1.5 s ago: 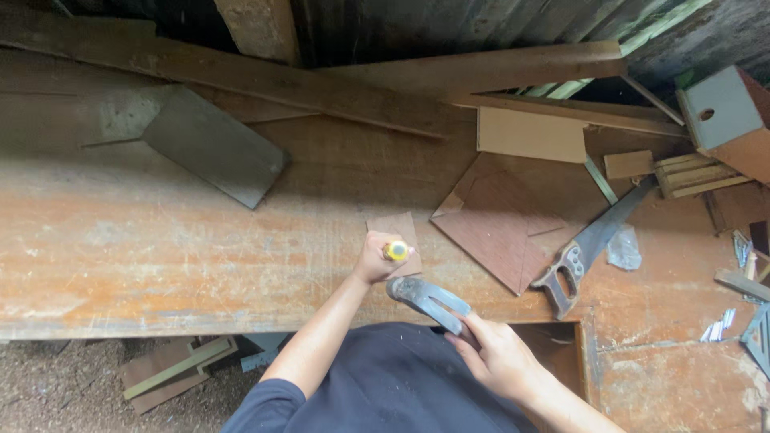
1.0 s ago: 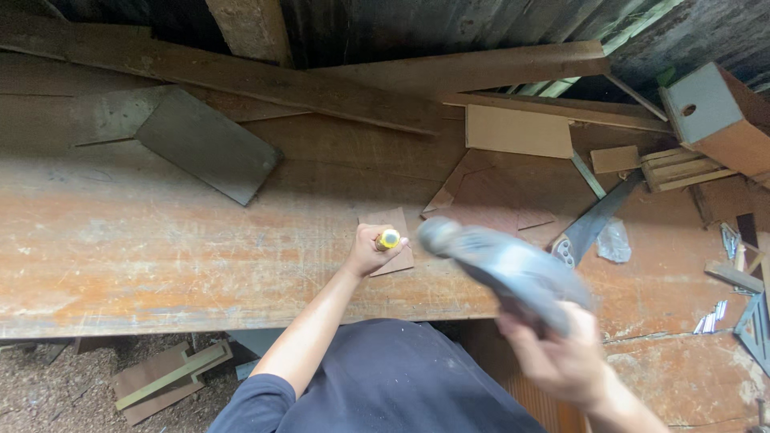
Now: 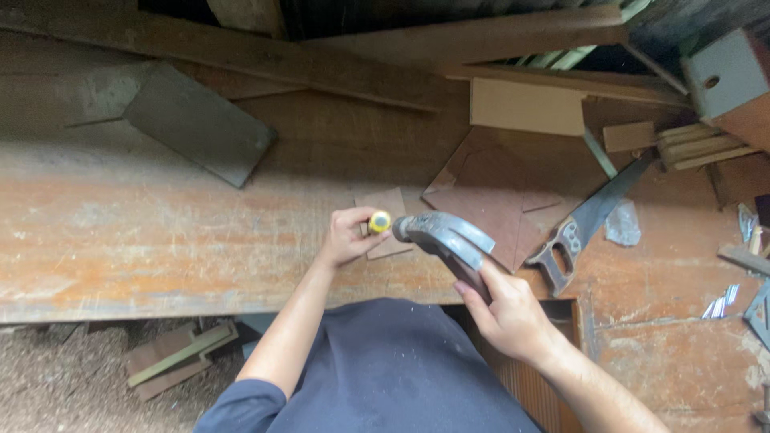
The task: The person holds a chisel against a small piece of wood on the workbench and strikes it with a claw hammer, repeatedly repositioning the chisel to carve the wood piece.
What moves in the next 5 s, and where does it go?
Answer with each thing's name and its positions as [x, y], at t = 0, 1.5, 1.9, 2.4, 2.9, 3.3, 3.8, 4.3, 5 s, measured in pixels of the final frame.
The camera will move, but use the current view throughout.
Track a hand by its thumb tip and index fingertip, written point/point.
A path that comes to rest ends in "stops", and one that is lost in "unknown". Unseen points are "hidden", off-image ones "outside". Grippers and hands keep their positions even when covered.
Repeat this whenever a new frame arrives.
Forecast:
yellow-handled chisel: [375, 225] [371, 223] [379, 223] [378, 222] [379, 205] [379, 205] [384, 211] [373, 207] [376, 208]
claw hammer: [457, 253] [438, 255] [589, 268] [452, 238] [473, 212] [465, 218] [464, 222] [601, 239] [462, 233]
left hand: [390, 231]/[386, 216] [385, 232]/[386, 217] [386, 230]/[385, 212] [389, 227]/[386, 209] [390, 213]/[387, 193] [390, 214]/[386, 194] [392, 219]/[392, 197] [382, 212]/[378, 194] [382, 214]/[379, 193]
right hand: [461, 290]/[465, 271] [446, 287]/[452, 276] [514, 284]/[514, 269] [459, 272]/[463, 253] [484, 253]/[486, 223] [464, 250]/[464, 227] [473, 259]/[474, 237] [554, 270]/[555, 235] [469, 264]/[468, 239]

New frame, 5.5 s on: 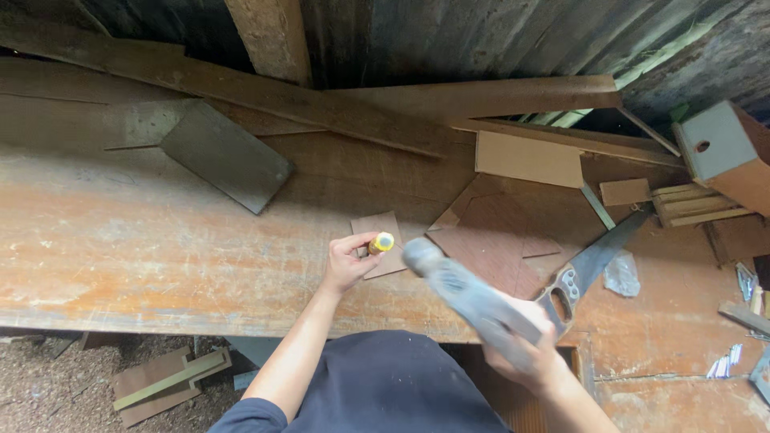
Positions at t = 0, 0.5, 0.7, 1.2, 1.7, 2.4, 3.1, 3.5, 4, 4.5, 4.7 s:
claw hammer: [479, 308] [452, 278] [501, 306] [438, 301] [419, 255] [425, 289] [449, 247] [443, 279] [641, 304] [460, 259] [446, 294]
left hand: [383, 251]/[383, 232] [384, 257]/[387, 237] [381, 253]/[384, 237] [381, 240]/[383, 237] [385, 238]/[383, 229] [391, 238]/[389, 230] stops
right hand: [473, 329]/[471, 311] [459, 312]/[456, 294] [486, 320]/[484, 307] [442, 327]/[439, 315] [439, 288]/[442, 271] [433, 310]/[444, 310] [455, 281]/[461, 266] [448, 304]/[451, 296] [600, 304]/[575, 279] [463, 289]/[467, 276] [455, 318]/[453, 298]

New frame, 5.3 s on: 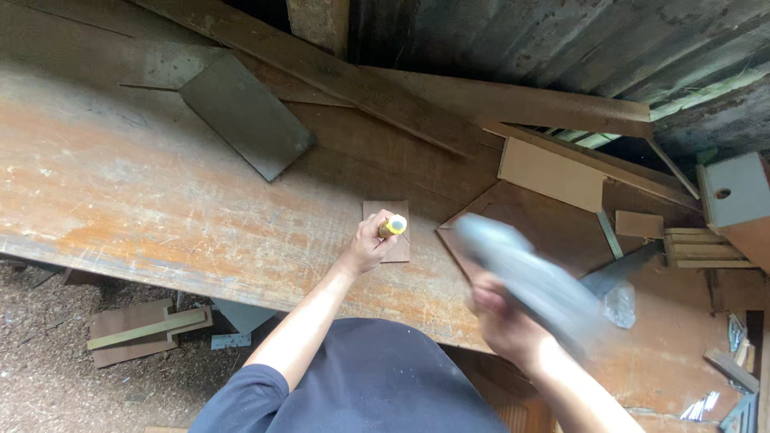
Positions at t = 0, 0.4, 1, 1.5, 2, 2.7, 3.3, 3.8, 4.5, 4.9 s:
yellow-handled chisel: [391, 226] [383, 219] [385, 223] [385, 225] [385, 222] [378, 222] [378, 237] [347, 215] [343, 228] [339, 243]
claw hammer: [527, 289] [451, 279] [626, 354] [435, 300] [639, 321] [450, 251] [413, 274] stops
left hand: [406, 228]/[404, 220] [399, 221]/[396, 216] [402, 224]/[399, 219] [402, 224]/[399, 218] [402, 224]/[400, 220] [398, 223]/[393, 219] [395, 243]/[392, 231] [372, 214]/[369, 208] [375, 233]/[366, 230] [374, 239]/[365, 253]
right hand: [490, 300]/[484, 297] [455, 310]/[456, 296] [517, 334]/[510, 309] [442, 324]/[449, 323] [582, 367]/[571, 319] [440, 271]/[446, 263] [403, 279]/[411, 277] [403, 282]/[410, 284] stops

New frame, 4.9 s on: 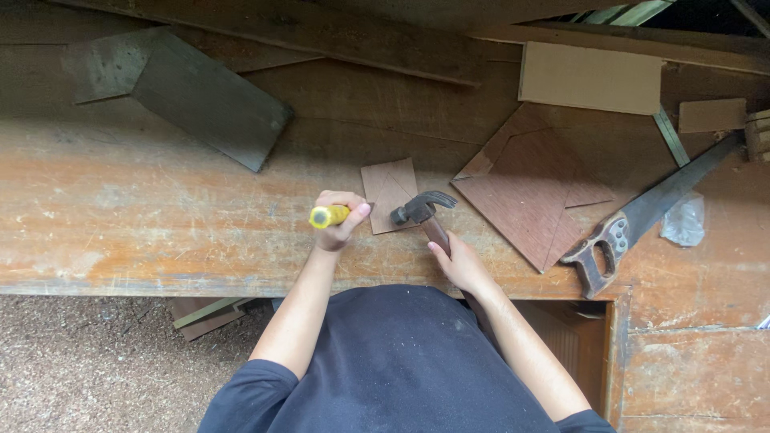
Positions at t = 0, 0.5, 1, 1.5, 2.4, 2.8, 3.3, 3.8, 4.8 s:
yellow-handled chisel: [337, 214] [335, 213] [330, 210] [341, 208] [348, 204] [374, 195] [402, 220] [423, 245] [411, 239]
claw hammer: [433, 229] [434, 227] [434, 228] [433, 225] [431, 223] [517, 180] [459, 265] [513, 294] [498, 311]
left hand: [373, 202]/[368, 217] [367, 200]/[362, 214] [361, 196]/[356, 215] [377, 194]/[369, 211] [378, 176]/[374, 194] [399, 171]/[390, 191] [432, 207]/[415, 218] [450, 230]/[430, 239] [438, 246]/[424, 236]
right hand: [422, 237]/[434, 232] [422, 235]/[432, 225] [422, 235]/[434, 229] [422, 233]/[435, 226] [421, 235]/[431, 222] [514, 217]/[512, 186] [488, 288]/[482, 259] [498, 329]/[494, 313] [477, 335]/[481, 330]

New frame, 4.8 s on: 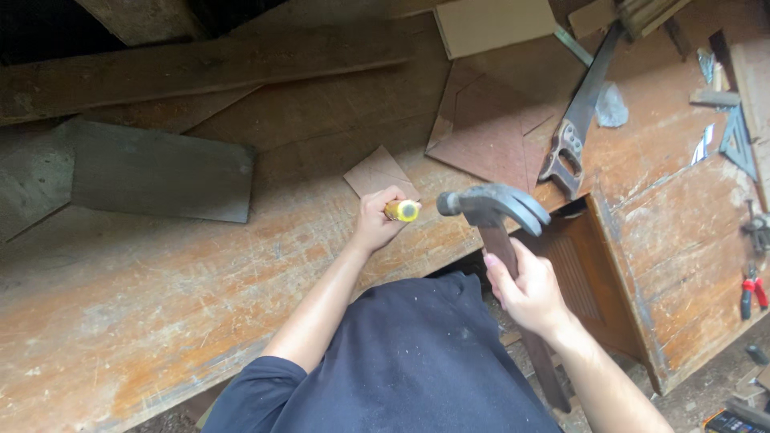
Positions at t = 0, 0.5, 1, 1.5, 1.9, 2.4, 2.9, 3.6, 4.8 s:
yellow-handled chisel: [397, 210] [375, 217] [322, 216] [292, 215] [300, 216] [319, 208] [329, 208] [350, 202] [349, 182]
claw hammer: [496, 235] [419, 213] [418, 207] [416, 204] [415, 203] [416, 204] [414, 204] [413, 206] [431, 161]
left hand: [423, 205]/[407, 203] [403, 217]/[389, 208] [362, 199]/[347, 212] [305, 188]/[301, 200] [308, 193]/[308, 214] [346, 182]/[339, 203] [360, 183]/[358, 201] [375, 173]/[368, 191] [373, 162]/[366, 175]
right hand: [489, 261]/[489, 258] [417, 226]/[423, 228] [413, 216]/[421, 215] [411, 214]/[419, 211] [411, 213]/[420, 211] [410, 213]/[419, 211] [411, 213]/[418, 211] [411, 215]/[418, 213] [453, 189]/[454, 173]

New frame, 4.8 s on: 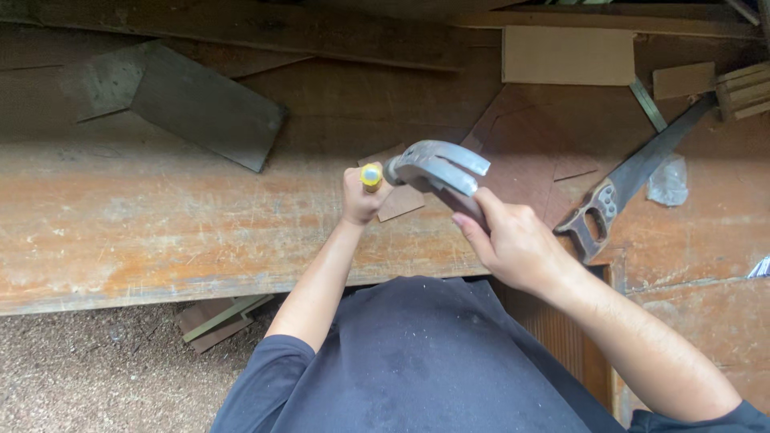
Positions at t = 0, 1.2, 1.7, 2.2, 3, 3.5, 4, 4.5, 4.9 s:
yellow-handled chisel: [371, 179] [362, 179] [322, 206] [302, 212] [311, 204] [309, 197] [312, 195] [332, 193] [334, 194]
claw hammer: [450, 186] [465, 177] [415, 211] stops
left hand: [400, 169]/[389, 178] [403, 177]/[384, 189] [362, 196]/[354, 209] [330, 203]/[328, 214] [337, 186]/[332, 206] [326, 170]/[323, 192] [335, 170]/[330, 190] [367, 171]/[362, 187] [365, 164]/[358, 184]
right hand: [461, 221]/[470, 206] [470, 208]/[472, 191] [406, 214]/[418, 214] [408, 223]/[421, 224] [411, 224]/[423, 224] [411, 226]/[424, 227] [410, 227]/[421, 228] [408, 221]/[420, 221] [402, 229]/[414, 222]

